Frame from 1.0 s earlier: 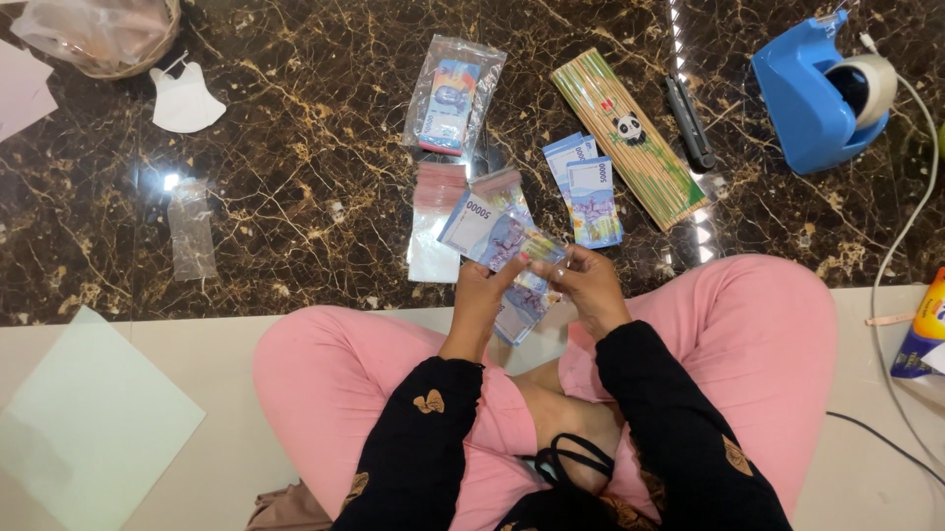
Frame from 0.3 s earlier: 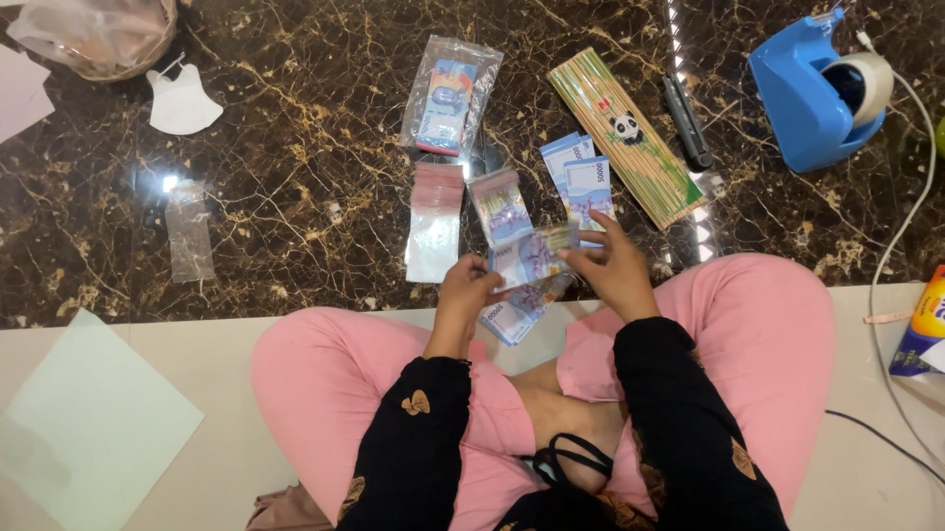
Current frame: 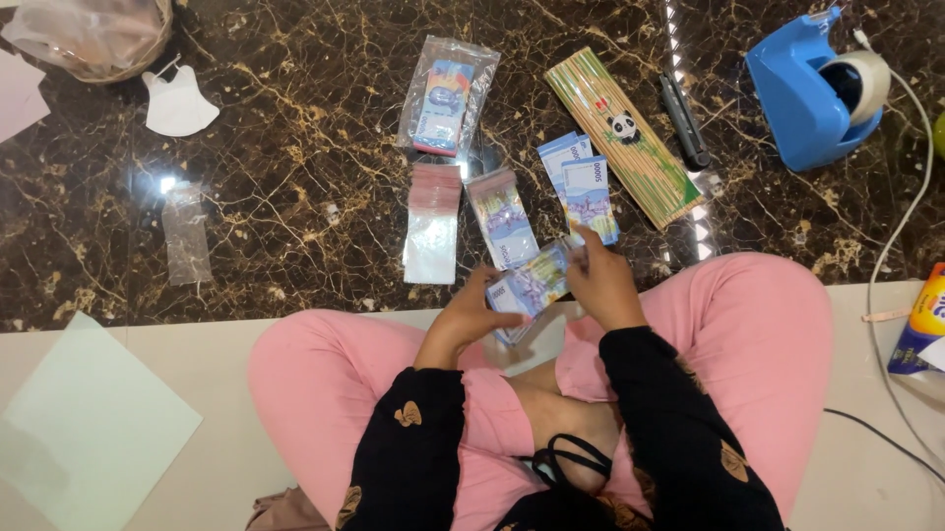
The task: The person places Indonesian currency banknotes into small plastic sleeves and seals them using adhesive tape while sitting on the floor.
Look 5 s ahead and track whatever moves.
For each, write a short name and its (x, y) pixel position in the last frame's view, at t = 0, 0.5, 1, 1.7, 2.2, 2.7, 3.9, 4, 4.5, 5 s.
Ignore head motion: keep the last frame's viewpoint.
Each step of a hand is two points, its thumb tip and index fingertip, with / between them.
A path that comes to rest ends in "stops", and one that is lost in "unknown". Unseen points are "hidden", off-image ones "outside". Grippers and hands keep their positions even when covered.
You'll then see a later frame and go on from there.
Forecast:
blue banknote in clear sleeve: (532, 282) (527, 292) (528, 293) (535, 275) (526, 314) (513, 311) (507, 227) stops
blue banknote in clear sleeve: (515, 327) (509, 347) (521, 327) hidden hidden hidden hidden hidden hidden hidden
left hand: (524, 321)/(499, 279) (502, 306)/(491, 303) (503, 320)/(493, 321) (533, 281)/(533, 261) (506, 266)/(509, 251) (488, 260)/(496, 256) (420, 248)/(402, 243) (417, 250)/(402, 243) (413, 243)/(407, 248) (405, 230)/(406, 237)
right hand: (572, 267)/(577, 228) (533, 317)/(532, 315) (555, 265)/(557, 266) (556, 270)/(551, 224) (517, 273)/(535, 239) (517, 273)/(511, 259) (528, 232)/(533, 215) (527, 225)/(533, 210) (547, 230)/(547, 219) (709, 271)/(695, 254)

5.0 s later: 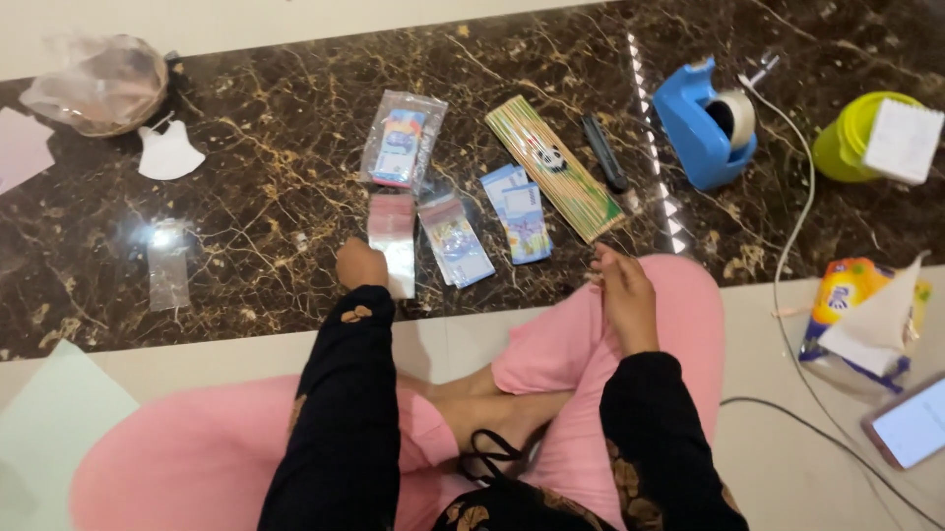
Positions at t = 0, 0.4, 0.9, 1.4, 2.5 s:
empty clear plastic sleeve: (393, 245) (397, 260) (381, 265) (349, 240) (427, 284)
left hand: (365, 250)/(366, 256) (380, 263)/(379, 265) (356, 247)/(355, 251) (338, 219)/(348, 209) (406, 271)/(405, 254)
right hand: (610, 256)/(600, 244) (578, 251)/(571, 241) (549, 280)/(550, 262) (538, 302)/(537, 279) (444, 312)/(438, 298)

